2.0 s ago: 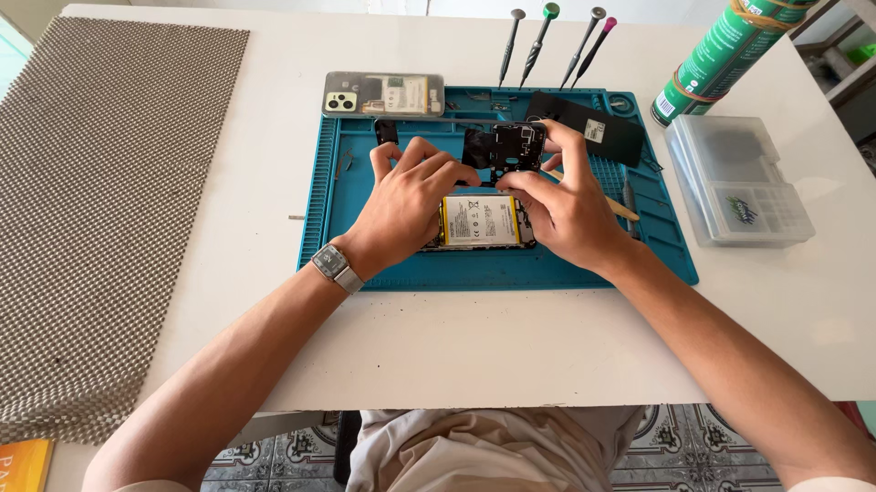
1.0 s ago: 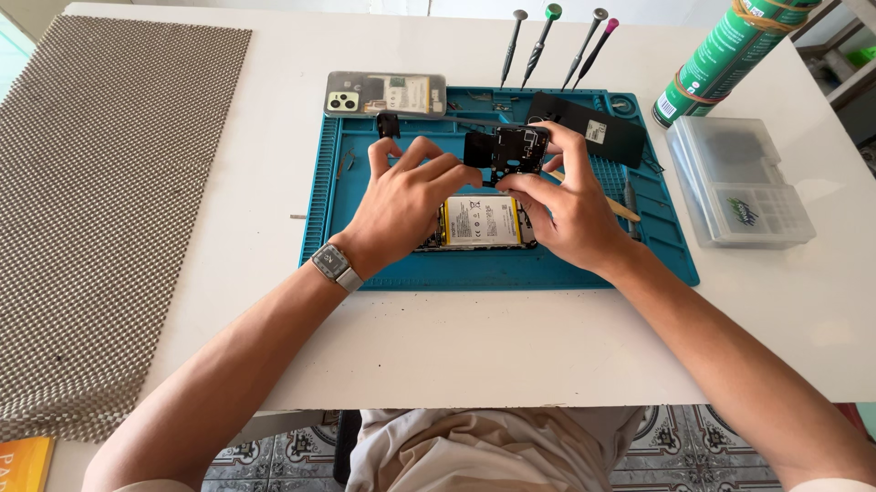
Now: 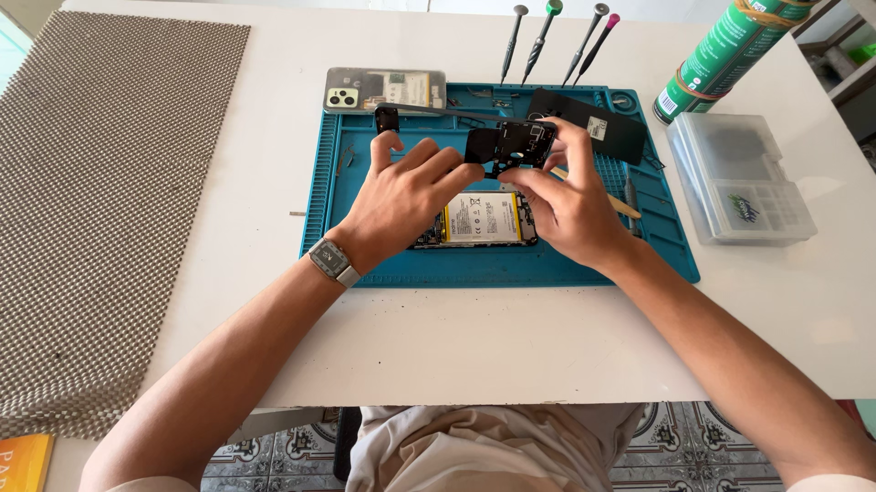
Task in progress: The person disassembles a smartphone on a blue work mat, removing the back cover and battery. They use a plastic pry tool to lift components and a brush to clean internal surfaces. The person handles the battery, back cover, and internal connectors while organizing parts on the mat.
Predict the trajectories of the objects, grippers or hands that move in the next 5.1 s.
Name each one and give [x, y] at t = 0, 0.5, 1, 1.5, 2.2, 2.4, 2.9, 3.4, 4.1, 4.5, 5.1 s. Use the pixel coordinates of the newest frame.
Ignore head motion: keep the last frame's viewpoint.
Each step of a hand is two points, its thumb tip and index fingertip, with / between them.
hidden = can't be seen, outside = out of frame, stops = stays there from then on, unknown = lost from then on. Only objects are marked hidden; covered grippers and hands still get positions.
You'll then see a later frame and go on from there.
black phone midframe: [465, 142] [468, 145] [468, 140] [483, 138] [485, 227] [493, 237] [504, 238] [509, 244] stops
left hand: [444, 191]/[476, 172] [447, 197]/[473, 171] [450, 203]/[470, 173] [481, 200]/[489, 179] [466, 153]/[513, 180] [492, 175]/[527, 207] [494, 194]/[520, 190] [499, 217]/[518, 193] [503, 226]/[516, 199] stops
right hand: [517, 187]/[503, 182] [517, 187]/[507, 181] [520, 182]/[541, 142] [552, 149]/[571, 125] [534, 167]/[527, 138] [529, 169]/[522, 147] [526, 183]/[518, 172] [523, 187]/[516, 182] stops

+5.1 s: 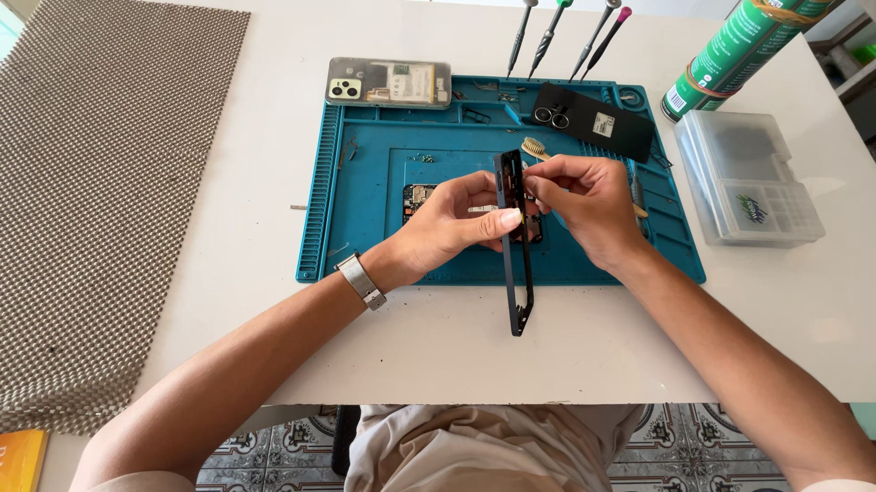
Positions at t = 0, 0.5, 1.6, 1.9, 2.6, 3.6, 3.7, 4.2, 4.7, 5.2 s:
black phone midframe: [515, 242] [516, 243] [514, 243] [513, 243] [514, 241] [512, 240] [512, 240] [512, 240] [513, 240] [457, 153]
left hand: [510, 220]/[522, 196] [512, 220]/[522, 198] [509, 220]/[522, 196] [510, 218]/[521, 197] [509, 217]/[520, 196] [507, 215]/[516, 197] [505, 214]/[518, 198] [507, 216]/[517, 198] [509, 210]/[518, 198] [405, 114]/[457, 99]
right hand: [531, 183]/[522, 176] [531, 184]/[524, 175] [530, 184]/[523, 175] [531, 185]/[523, 177] [530, 195]/[523, 179] [526, 207]/[519, 182] [528, 205]/[518, 181] [527, 206]/[517, 181] [522, 210]/[517, 184] [530, 190]/[508, 196]

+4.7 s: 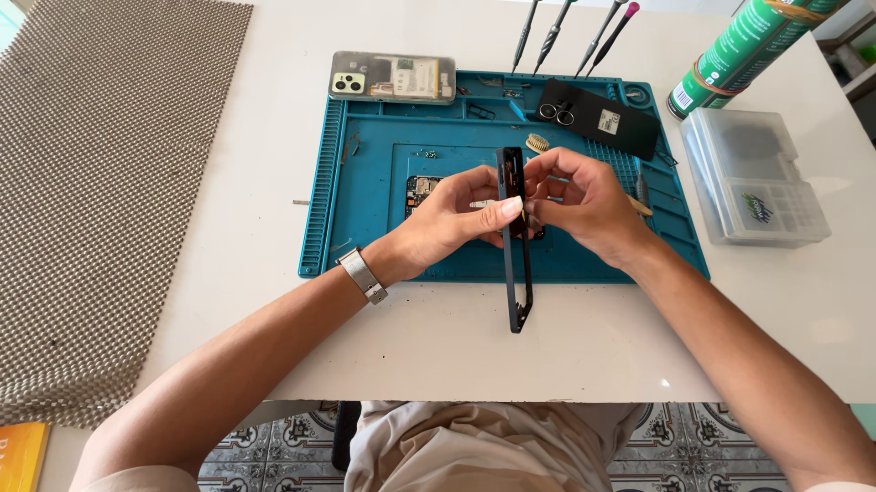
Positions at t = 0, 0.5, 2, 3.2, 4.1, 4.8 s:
black phone midframe: [516, 238] [461, 150] [435, 180] [498, 107] [462, 164] [512, 227]
left hand: [513, 207]/[521, 196] [409, 109]/[462, 95] [465, 155]/[461, 156] [430, 108]/[436, 123] [450, 120]/[453, 122] [503, 172]/[511, 175]
right hand: [526, 207]/[521, 181] [534, 187]/[511, 193] [507, 201]/[493, 220] [554, 157]/[533, 173] [520, 176]/[522, 163] [512, 191]/[523, 176]

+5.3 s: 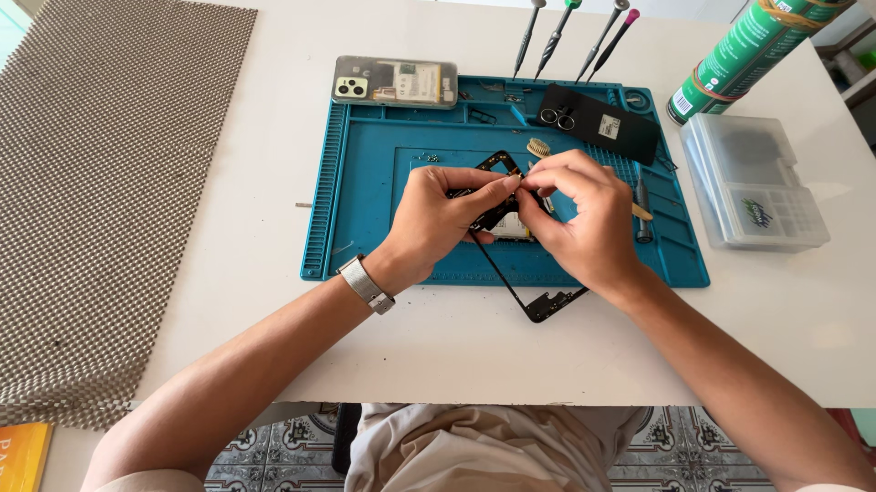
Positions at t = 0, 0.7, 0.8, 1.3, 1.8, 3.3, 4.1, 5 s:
black phone midframe: [517, 236] [505, 217] [503, 215] [502, 207] [509, 208] [510, 213] [513, 217] [509, 205]
small button with orange flex cable: hidden [537, 172] [545, 168] [548, 173] [527, 175] [516, 169] [510, 185] [522, 178]
left hand: [508, 182]/[515, 183] [490, 162]/[501, 160] [489, 162]/[499, 160] [489, 161]/[497, 156] [507, 180]/[509, 163] [499, 183]/[503, 181] [498, 184]/[506, 181] [496, 172]/[507, 159]
right hand: [521, 194]/[528, 186] [544, 179]/[544, 179] [547, 173]/[549, 174] [548, 176]/[557, 176] [527, 186]/[555, 161] [533, 174]/[560, 182] [517, 200]/[519, 190] [534, 184]/[540, 182]

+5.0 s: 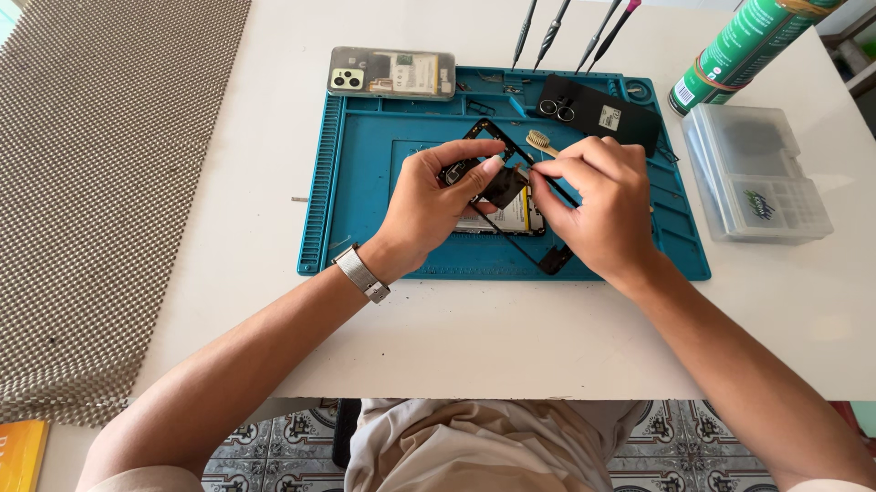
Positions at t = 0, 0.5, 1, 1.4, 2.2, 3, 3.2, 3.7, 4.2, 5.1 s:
black phone midframe: [509, 197] [510, 199] [509, 197] [511, 198] [509, 199] [500, 196] [547, 180] [567, 170] [557, 182] [548, 184]
left hand: [496, 163]/[507, 150] [500, 186]/[505, 155] [496, 185]/[505, 154] [497, 185]/[508, 157] [519, 187]/[501, 162] [491, 164]/[480, 122] [452, 140]/[520, 142] [500, 165]/[514, 154] [500, 164]/[507, 173] [492, 165]/[505, 167]
right hand: [535, 175]/[541, 173] [537, 170]/[540, 168] [533, 174]/[539, 172] [533, 172]/[541, 169] [538, 177]/[540, 166] [534, 173]/[536, 163] [539, 171]/[527, 166] [535, 179]/[523, 193] [530, 186]/[518, 180] [534, 181]/[523, 175]

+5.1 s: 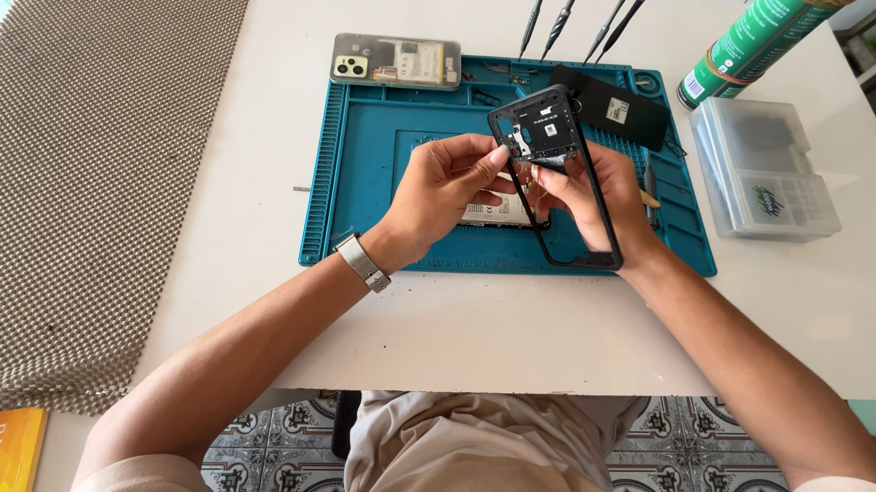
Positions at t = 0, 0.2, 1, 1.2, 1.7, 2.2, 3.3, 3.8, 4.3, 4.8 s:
black phone midframe: [556, 176] [554, 175] [549, 181] [551, 190] [538, 199] [547, 212] [545, 220] [543, 223] [550, 210] [543, 215]
left hand: [500, 156]/[512, 158] [499, 155]/[511, 157] [496, 155]/[510, 160] [501, 159]/[517, 164] [499, 157]/[515, 166] [505, 170]/[521, 176] [508, 175]/[516, 187] [508, 177]/[516, 186] [504, 172]/[516, 179] [506, 173]/[521, 179]
right hand: [542, 173]/[531, 167] [545, 169]/[532, 164] [534, 181]/[528, 160] [530, 183]/[525, 159] [552, 187]/[542, 163] [533, 201]/[527, 165] [525, 201]/[521, 188] [526, 207]/[520, 189] [530, 205]/[526, 198] [532, 207]/[526, 200]

